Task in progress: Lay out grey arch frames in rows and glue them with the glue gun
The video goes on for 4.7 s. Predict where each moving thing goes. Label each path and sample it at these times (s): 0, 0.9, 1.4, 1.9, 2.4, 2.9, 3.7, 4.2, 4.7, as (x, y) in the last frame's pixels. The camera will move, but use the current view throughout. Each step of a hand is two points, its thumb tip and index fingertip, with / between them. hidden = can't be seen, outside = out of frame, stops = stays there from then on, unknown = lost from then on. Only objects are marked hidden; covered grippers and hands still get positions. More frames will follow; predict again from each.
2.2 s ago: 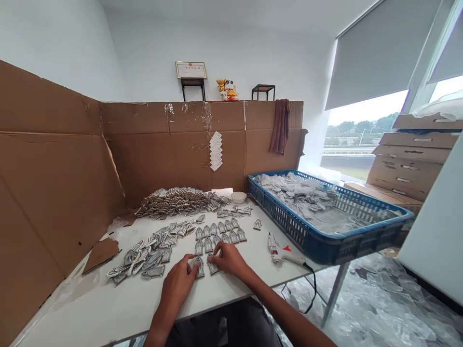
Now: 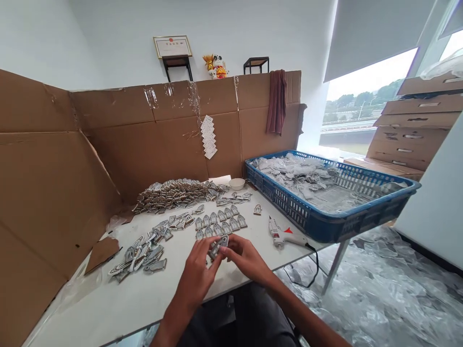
grey arch frame: (214, 250) (223, 246) stops
grey arch frame: (224, 241) (236, 241) (235, 242) stops
grey arch frame: hidden (160, 263) (209, 259) (244, 240) stops
grey arch frame: hidden hidden hidden hidden (158, 252) (215, 255) (249, 233) stops
left hand: (221, 252)/(219, 239) (155, 267)/(166, 259) (210, 265)/(215, 249) (174, 255)/(168, 238) (155, 254)/(159, 249) (202, 261)/(219, 254) (141, 278)/(159, 257) (161, 254)/(167, 249) (185, 215)/(182, 214)
right hand: (220, 247)/(218, 246) (235, 237)/(234, 236) (212, 254)/(209, 242) (249, 234)/(244, 237) (248, 237)/(247, 236) (226, 243)/(224, 243) (251, 230)/(249, 228) (247, 223)/(245, 222) (244, 221)/(243, 223)

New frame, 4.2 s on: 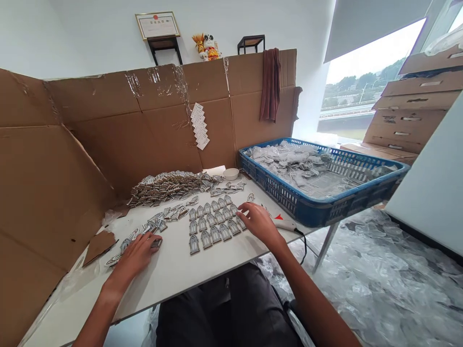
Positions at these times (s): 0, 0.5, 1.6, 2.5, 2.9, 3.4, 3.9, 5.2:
grey arch frame: hidden hidden hidden (178, 207) (174, 225) (172, 240) (185, 230) (185, 230)
left hand: (156, 245)/(162, 240) (178, 207)/(176, 206) (185, 221)/(184, 216) (181, 207)/(183, 206) (171, 224)/(170, 227) (181, 234)/(179, 238) (168, 214)/(173, 210) (166, 230)/(159, 235)
right hand: (238, 212)/(237, 211) (234, 211)/(233, 213) (229, 220)/(228, 224) (238, 210)/(237, 217) (247, 208)/(244, 214) (244, 218)/(240, 223) (242, 211)/(240, 217) (245, 206)/(244, 211)

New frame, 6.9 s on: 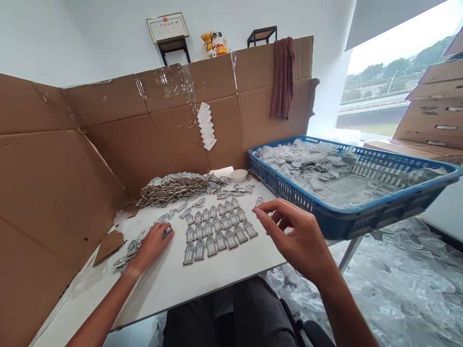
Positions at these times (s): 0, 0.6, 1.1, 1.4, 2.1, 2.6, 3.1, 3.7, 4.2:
small grey arch frame: hidden hidden hidden hidden (212, 194) (197, 202) (191, 206) (190, 211) (190, 211)
left hand: (171, 231)/(171, 229) (170, 235)/(175, 236) (172, 231)/(180, 229) (189, 220)/(196, 217) (205, 201)/(209, 200) (181, 211)/(187, 209) (189, 216)/(187, 218) (191, 217)/(190, 214) (191, 217)/(191, 214)
right hand: (257, 211)/(255, 217) (243, 220)/(241, 221) (237, 223)/(233, 222) (218, 217)/(217, 216) (216, 195)/(214, 195) (200, 203)/(199, 204) (195, 207)/(195, 207) (215, 193)/(212, 192) (225, 198)/(221, 194)

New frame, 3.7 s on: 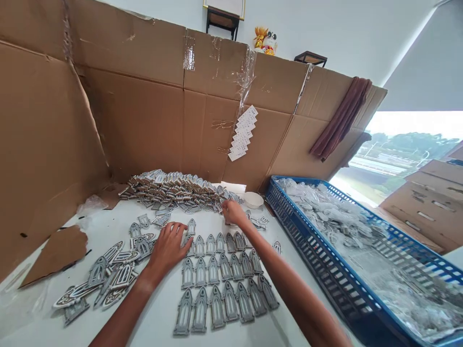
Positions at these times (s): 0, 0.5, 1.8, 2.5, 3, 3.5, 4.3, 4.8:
small grey arch frame: hidden hidden (205, 214) (200, 225) hidden hidden (199, 227) (199, 227)
small grey arch frame: hidden hidden (167, 233) (171, 234) (176, 234) (185, 235) (209, 226) (209, 227)
small grey arch frame: hidden hidden hidden hidden hidden hidden (184, 240) (197, 229)
left hand: (190, 237)/(188, 231) (189, 237)/(189, 231) (163, 221)/(172, 220) (165, 216)/(173, 223) (170, 218)/(179, 223) (177, 219)/(187, 225) (181, 222)/(181, 227) (194, 227)/(190, 230)
right hand: (224, 211)/(220, 208) (233, 222)/(228, 213) (203, 208)/(204, 218) (198, 223)/(203, 221) (175, 230)/(178, 225) (180, 234)/(186, 228) (219, 233)/(210, 232) (197, 234)/(199, 223)

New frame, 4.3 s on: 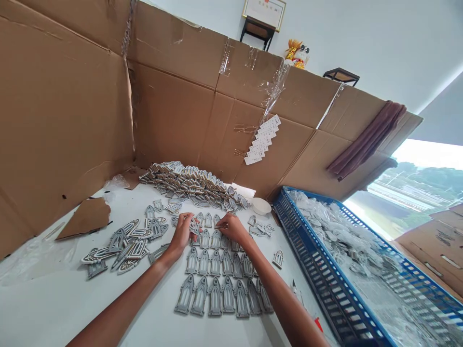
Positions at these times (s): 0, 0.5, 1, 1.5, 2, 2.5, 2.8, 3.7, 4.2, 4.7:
small grey arch frame: (195, 227) (208, 219) (226, 223) stops
small grey arch frame: hidden hidden hidden hidden hidden hidden (254, 223) (242, 226) stops
left hand: (193, 211)/(191, 216) (206, 217)/(200, 219) (212, 229)/(213, 229) (211, 230)/(215, 231) (211, 230)/(213, 231) (209, 229)/(211, 230) stops
right hand: (224, 230)/(215, 227) (207, 225)/(208, 215) (223, 217)/(225, 215) (229, 217)/(226, 216) (235, 228)/(230, 224) (251, 222)/(243, 218) (258, 231)/(252, 227) (248, 226)/(239, 226) (256, 220)/(247, 217) (253, 220)/(249, 220)

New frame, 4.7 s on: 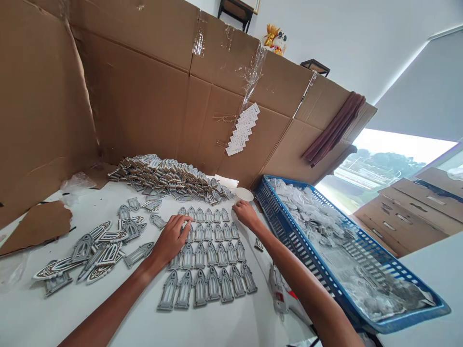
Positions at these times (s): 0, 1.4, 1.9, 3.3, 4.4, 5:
grey arch frame: (259, 244) (259, 244) (259, 244) (250, 228) (255, 217) (249, 249)
right hand: (236, 210)/(232, 211) (245, 217)/(243, 215) (239, 214)/(242, 214) (250, 234)/(248, 223) (255, 222)/(254, 215) (248, 252)/(251, 238)

